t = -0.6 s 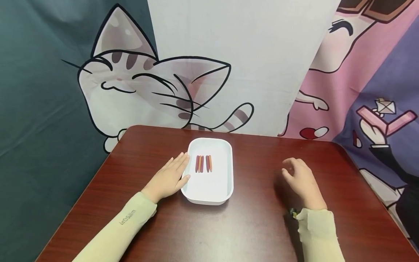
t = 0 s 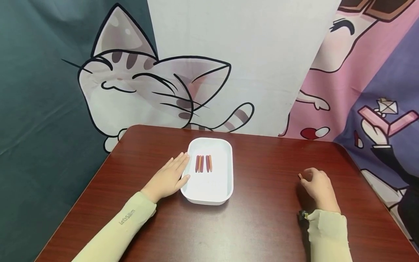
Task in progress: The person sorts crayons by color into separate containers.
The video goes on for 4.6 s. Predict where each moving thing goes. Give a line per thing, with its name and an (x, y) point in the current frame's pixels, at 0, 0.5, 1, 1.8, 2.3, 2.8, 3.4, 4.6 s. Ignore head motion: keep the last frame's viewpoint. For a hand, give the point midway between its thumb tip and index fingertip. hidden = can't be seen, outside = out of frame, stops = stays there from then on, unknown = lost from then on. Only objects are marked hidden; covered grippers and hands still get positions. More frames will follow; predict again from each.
orange crayon: (304, 180) (304, 181) (304, 181) (284, 172) (268, 168) (243, 159) (216, 152) (215, 164)
right hand: (305, 178) (305, 180) (305, 181) (284, 168) (269, 164) (243, 155) (215, 147) (214, 160)

